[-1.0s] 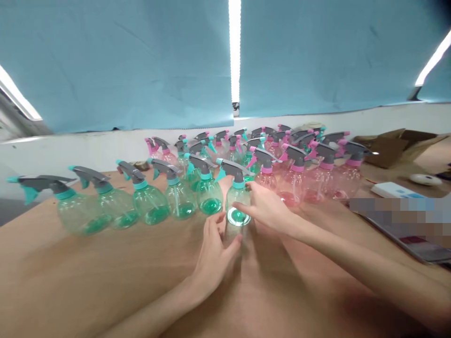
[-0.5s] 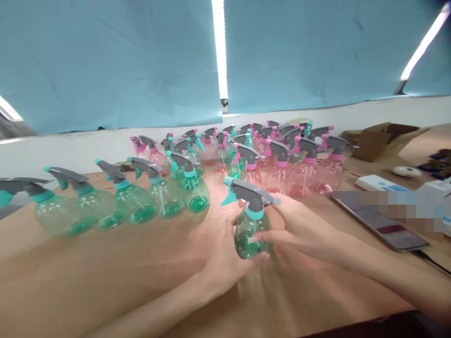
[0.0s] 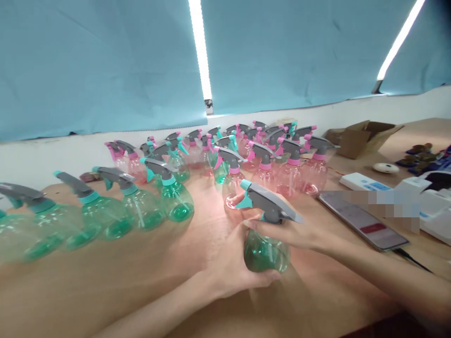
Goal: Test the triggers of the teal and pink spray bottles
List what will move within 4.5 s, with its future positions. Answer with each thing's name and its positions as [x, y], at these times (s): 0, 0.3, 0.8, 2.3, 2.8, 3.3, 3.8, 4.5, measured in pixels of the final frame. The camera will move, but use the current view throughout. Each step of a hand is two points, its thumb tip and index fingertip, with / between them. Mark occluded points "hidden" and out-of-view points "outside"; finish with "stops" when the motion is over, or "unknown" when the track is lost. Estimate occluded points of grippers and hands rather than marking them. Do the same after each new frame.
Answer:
teal spray bottle with grey head: [267, 235] [258, 221] [249, 209] stops
left hand: [279, 277]/[264, 216] [251, 261]/[245, 219] [228, 246]/[228, 223] [228, 248]/[230, 227] stops
right hand: [251, 222]/[239, 207] [250, 209]/[229, 189] [243, 202]/[228, 190] [239, 199]/[230, 191] [241, 200]/[239, 200] [247, 201]/[244, 200] [240, 200]/[233, 197] [240, 201]/[245, 205]

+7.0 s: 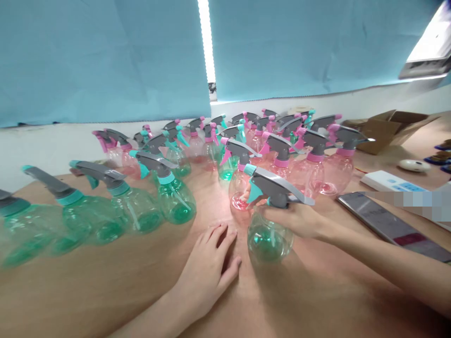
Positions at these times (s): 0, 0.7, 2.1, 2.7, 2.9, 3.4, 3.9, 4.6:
right hand: [259, 208]/[256, 205] [255, 205]/[256, 211] [256, 207]/[244, 193] [262, 209]/[249, 202] [263, 209]/[263, 208] [259, 210]/[239, 196] [257, 208]/[241, 195] [255, 206]/[250, 205]

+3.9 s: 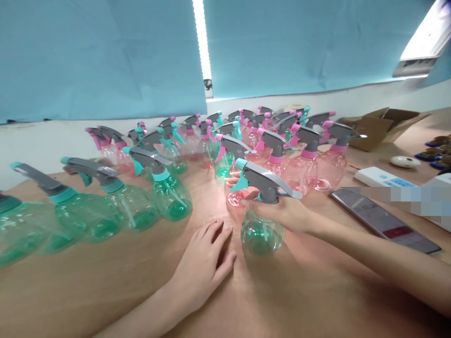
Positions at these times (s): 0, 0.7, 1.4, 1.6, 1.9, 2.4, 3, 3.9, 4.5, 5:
right hand: [250, 203]/[234, 191] [248, 202]/[243, 201] [247, 204]/[229, 187] [248, 203]/[231, 191] [251, 206]/[246, 204] [252, 208]/[237, 198] [245, 206]/[239, 203] [248, 206]/[241, 201] [246, 204]/[244, 206] [248, 204]/[238, 200]

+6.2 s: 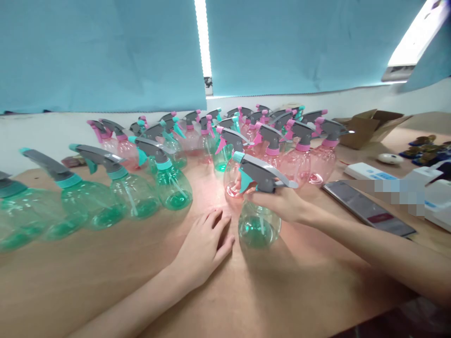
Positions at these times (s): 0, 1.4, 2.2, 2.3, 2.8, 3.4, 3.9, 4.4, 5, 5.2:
teal spray bottle with grey head: [260, 207] [222, 197] [204, 177] stops
pink spray bottle with grey head: [237, 166] [237, 166] [237, 166] [237, 166] [235, 169] [246, 205] [268, 221] [263, 207] [253, 196] [253, 195]
left hand: [231, 236]/[231, 218] [201, 257]/[208, 239] [206, 252]/[212, 232] [206, 249]/[212, 231] [218, 231]/[225, 221] [250, 241]/[232, 196] [275, 265]/[262, 201] unknown
right hand: [251, 196]/[244, 189] [218, 209]/[226, 187] [201, 184]/[211, 161] [203, 185]/[212, 160] [233, 175]/[246, 155] [238, 217]/[249, 194] [248, 224]/[237, 184] [251, 203]/[245, 193] [243, 189]/[227, 169] [247, 190]/[239, 180]

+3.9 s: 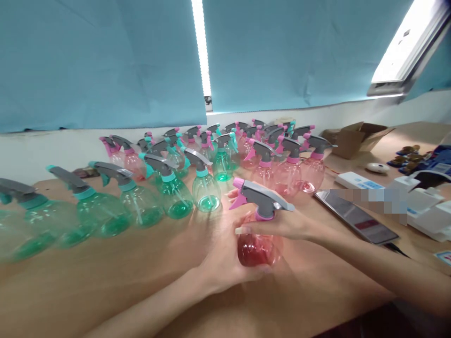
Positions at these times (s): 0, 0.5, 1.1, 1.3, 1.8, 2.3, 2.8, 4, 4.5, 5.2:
pink spray bottle with grey head: [259, 228] [255, 215] [247, 206] [247, 206] [248, 205] [247, 206] [246, 207] [245, 212] stops
right hand: [242, 230]/[232, 195] [245, 212]/[240, 203] [238, 199]/[225, 181] [242, 200]/[234, 191] [244, 202]/[237, 191] [236, 199]/[228, 192] [231, 203]/[222, 181] [230, 213]/[220, 187] [231, 209]/[233, 209] [240, 208]/[239, 205]

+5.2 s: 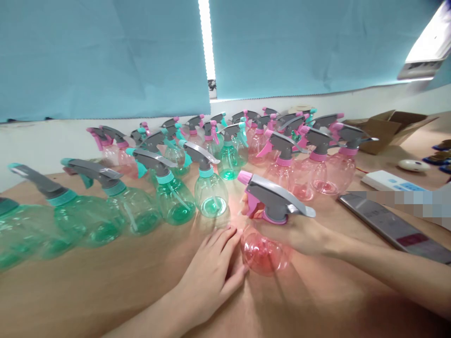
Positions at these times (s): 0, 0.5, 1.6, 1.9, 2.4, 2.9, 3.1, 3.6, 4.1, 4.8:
pink spray bottle with grey head: [269, 231] [267, 229] [268, 219] [268, 219] [269, 218] [270, 212] [270, 212] [271, 212] [272, 215] [270, 217]
right hand: [258, 223]/[257, 220] [250, 221]/[245, 217] [251, 209]/[242, 195] [249, 207]/[234, 184] [249, 207]/[236, 192] [256, 201]/[252, 200] [257, 201]/[250, 195] [259, 203]/[259, 202] [261, 205]/[261, 201] [253, 208]/[235, 185]

